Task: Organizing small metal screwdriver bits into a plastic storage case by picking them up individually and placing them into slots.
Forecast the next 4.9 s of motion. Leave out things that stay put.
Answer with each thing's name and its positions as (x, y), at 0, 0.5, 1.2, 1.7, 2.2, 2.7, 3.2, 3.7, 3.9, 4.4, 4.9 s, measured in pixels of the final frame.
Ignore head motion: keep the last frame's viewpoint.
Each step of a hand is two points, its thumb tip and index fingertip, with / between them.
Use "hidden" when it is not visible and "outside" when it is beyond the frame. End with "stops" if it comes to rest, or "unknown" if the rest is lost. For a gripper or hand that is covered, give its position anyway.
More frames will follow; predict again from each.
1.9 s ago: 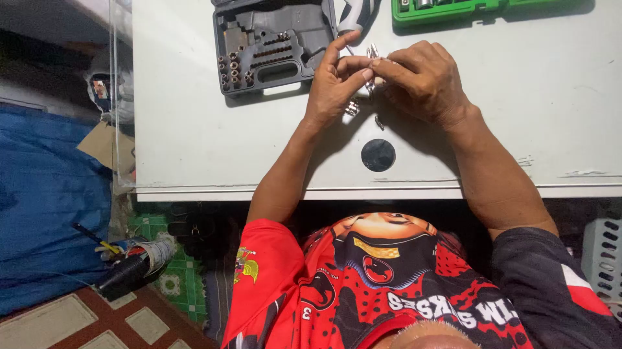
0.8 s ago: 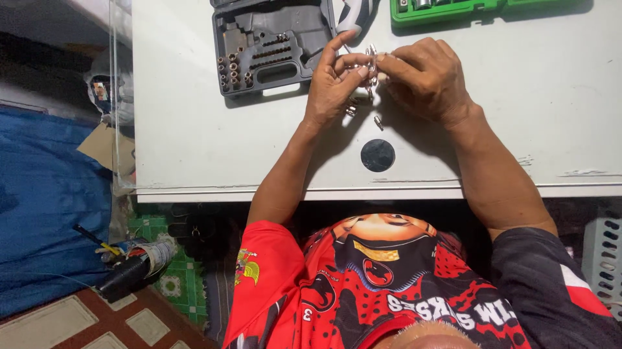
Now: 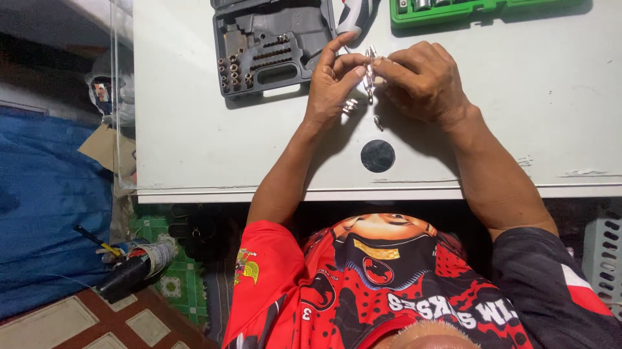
right hand: (385, 74)/(376, 64) (383, 75)/(373, 67) (373, 79)/(369, 68) (377, 78)/(376, 61) (374, 79)/(371, 70) (377, 77)/(372, 65) (371, 80)/(370, 69) (372, 80)/(370, 68) (375, 81)/(375, 65) (376, 78)/(373, 64) (379, 77)/(372, 67)

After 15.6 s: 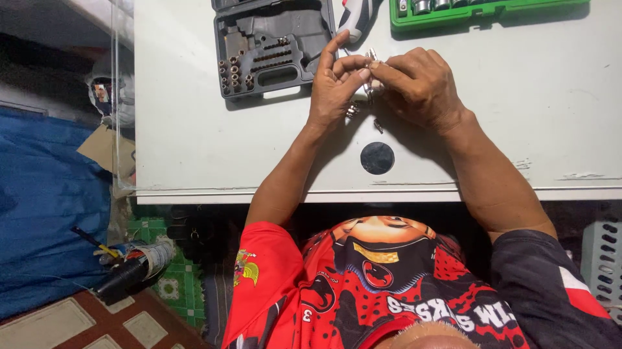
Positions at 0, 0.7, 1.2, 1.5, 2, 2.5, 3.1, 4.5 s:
small patterned cloth rag: (382, 88) (379, 91) (382, 89) (382, 89) (383, 89) (383, 89) (381, 91) (368, 93)
small metal screwdriver bit: (369, 67) (368, 68) (369, 67) (368, 67) (370, 67) (323, 47) (274, 42) (281, 39)
left hand: (368, 72)/(348, 33) (364, 70)/(344, 34) (369, 73)/(348, 34) (366, 72)/(346, 34) (368, 71)/(349, 33) (321, 53)/(296, 25) (271, 45)/(250, 23) (280, 41)/(269, 31)
right hand: (383, 81)/(374, 66) (368, 89)/(371, 71) (378, 84)/(374, 66) (378, 82)/(373, 67) (375, 82)/(373, 68) (375, 83)/(376, 68) (376, 82)/(374, 70) (367, 84)/(359, 72)

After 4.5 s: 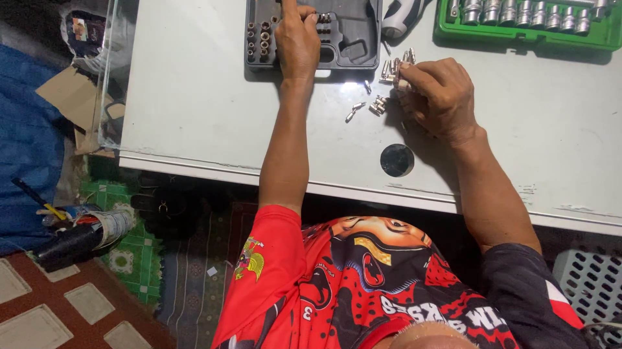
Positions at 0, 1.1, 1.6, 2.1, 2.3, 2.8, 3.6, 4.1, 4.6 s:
small patterned cloth rag: (406, 91) (410, 90) (421, 89) (435, 80) stops
left hand: (313, 15)/(305, 1) (313, 19)/(307, 2) (319, 18)/outside (365, 46)/(372, 15) (375, 57)/(380, 21) (375, 66)/(393, 33) (381, 78)/(399, 44) (392, 81)/(410, 54) (392, 83)/(415, 56)
right hand: (406, 81)/(403, 67) (405, 78)/(408, 64) (433, 76)/(425, 57) (454, 78)/(442, 49) (456, 78)/(443, 50) (454, 68)/(447, 49) (447, 60)/(448, 51) stops

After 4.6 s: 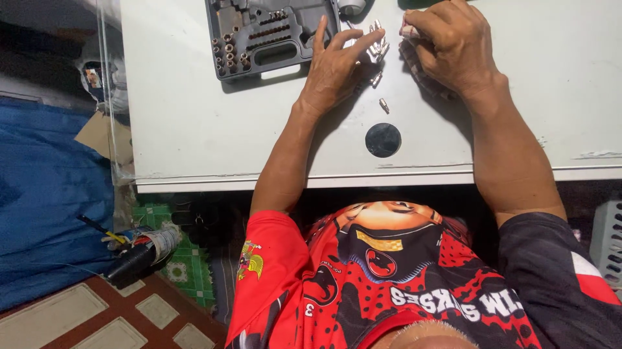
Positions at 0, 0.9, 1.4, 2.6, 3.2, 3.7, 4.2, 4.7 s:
small patterned cloth rag: (409, 48) (409, 49) (394, 65) (390, 61) (390, 61) (393, 57) (388, 61) (385, 64)
left hand: (367, 62)/(380, 30) (361, 66)/(378, 32) (371, 46)/(363, 16) (373, 48)/(381, 35) (375, 47)/(382, 38) (371, 42)/(377, 31) (375, 46)/(378, 36) (371, 42)/(376, 32)
right hand: (414, 27)/(410, 22) (409, 27)/(410, 22) (390, 50)/(383, 38) (392, 47)/(385, 37) (388, 49)/(384, 36) (388, 48)/(387, 32) (384, 54)/(382, 38) (384, 51)/(379, 41)

